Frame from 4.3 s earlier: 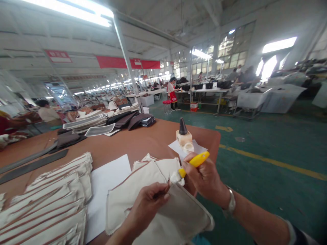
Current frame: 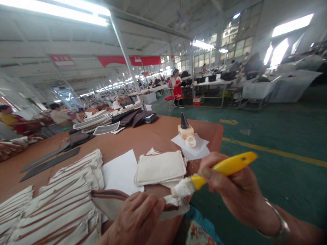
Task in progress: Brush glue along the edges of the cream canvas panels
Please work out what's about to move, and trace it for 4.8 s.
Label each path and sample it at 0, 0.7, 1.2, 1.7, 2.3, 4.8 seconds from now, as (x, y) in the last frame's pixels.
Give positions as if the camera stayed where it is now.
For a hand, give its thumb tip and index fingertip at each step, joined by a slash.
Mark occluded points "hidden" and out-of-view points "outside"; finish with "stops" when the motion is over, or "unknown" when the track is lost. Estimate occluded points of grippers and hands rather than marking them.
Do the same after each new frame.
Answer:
yellow-handled glue brush: (207, 177) (203, 160) (202, 154) (186, 150) (180, 154) hidden
cream canvas panel with brown trim: (138, 206) (164, 182) (159, 191) (167, 180) (174, 188) (65, 234)
left hand: (158, 211)/(164, 206) (139, 169)/(138, 172) (155, 168)/(153, 169) (164, 169)/(165, 168) (169, 180)/(163, 185) (152, 167)/(152, 161)

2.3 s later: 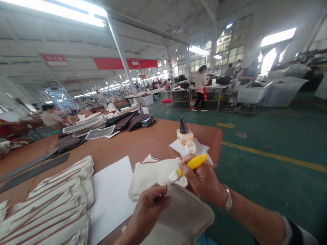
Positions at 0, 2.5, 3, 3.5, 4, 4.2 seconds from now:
yellow-handled glue brush: (185, 169) hidden (199, 142) (199, 151) (212, 160) (200, 167)
cream canvas panel with brown trim: (179, 216) outside hidden hidden hidden hidden
cream canvas panel with brown trim: (153, 175) (153, 175) (167, 169) (166, 160) (179, 211) outside
left hand: (170, 198)/(163, 206) (150, 178)/(150, 171) (173, 159)/(170, 158) (158, 157)/(159, 162) (167, 184)/(170, 185) (168, 196)/(170, 197)

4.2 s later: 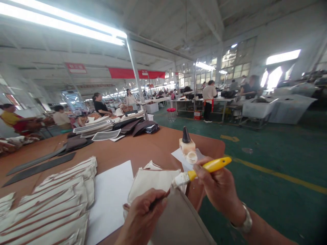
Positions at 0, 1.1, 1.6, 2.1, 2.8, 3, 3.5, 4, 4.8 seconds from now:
yellow-handled glue brush: (198, 173) (219, 211) (242, 194) (256, 185) (209, 176) (202, 178) (213, 172) (224, 209) hidden
cream canvas panel with brown trim: (176, 221) hidden (173, 184) (171, 228) (181, 220) (193, 223) (200, 236) (152, 225) outside
right hand: (199, 166)/(199, 172) (214, 201)/(215, 212) unknown

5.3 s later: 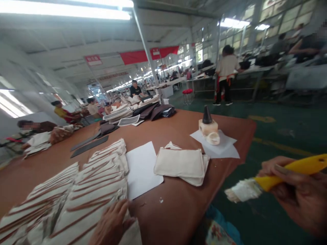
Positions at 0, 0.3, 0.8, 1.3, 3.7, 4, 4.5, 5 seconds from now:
yellow-handled glue brush: hidden (265, 166) (254, 149) (225, 151) hidden (289, 171) (276, 163) (256, 157)
cream canvas panel with brown trim: (179, 163) (179, 163) (184, 163) (194, 183) (114, 188) hidden hidden hidden
cream canvas panel with brown trim: hidden hidden hidden (184, 162) (184, 162) (184, 162) (187, 168) (205, 194)
left hand: (135, 211)/(134, 202) (187, 153)/(185, 148) (196, 150)/(192, 151) (197, 167)/(196, 168) (172, 171)/(173, 168) (200, 157)/(199, 152) (199, 157)/(195, 156) (204, 178)/(201, 178)

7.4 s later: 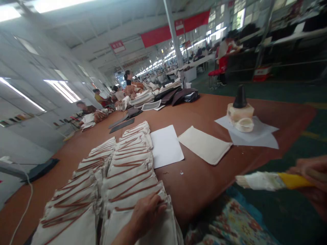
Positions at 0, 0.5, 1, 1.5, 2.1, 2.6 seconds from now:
yellow-handled glue brush: hidden hidden outside (315, 155) outside (307, 172)
cream canvas panel with brown trim: (205, 145) (205, 145) (206, 148) (221, 156) (229, 171) (218, 167)
left hand: (164, 201)/(160, 204) (201, 144)/(205, 139) (227, 145)/(223, 143) (236, 157)/(232, 155) (239, 170)/(235, 169) (239, 180)/(237, 183)

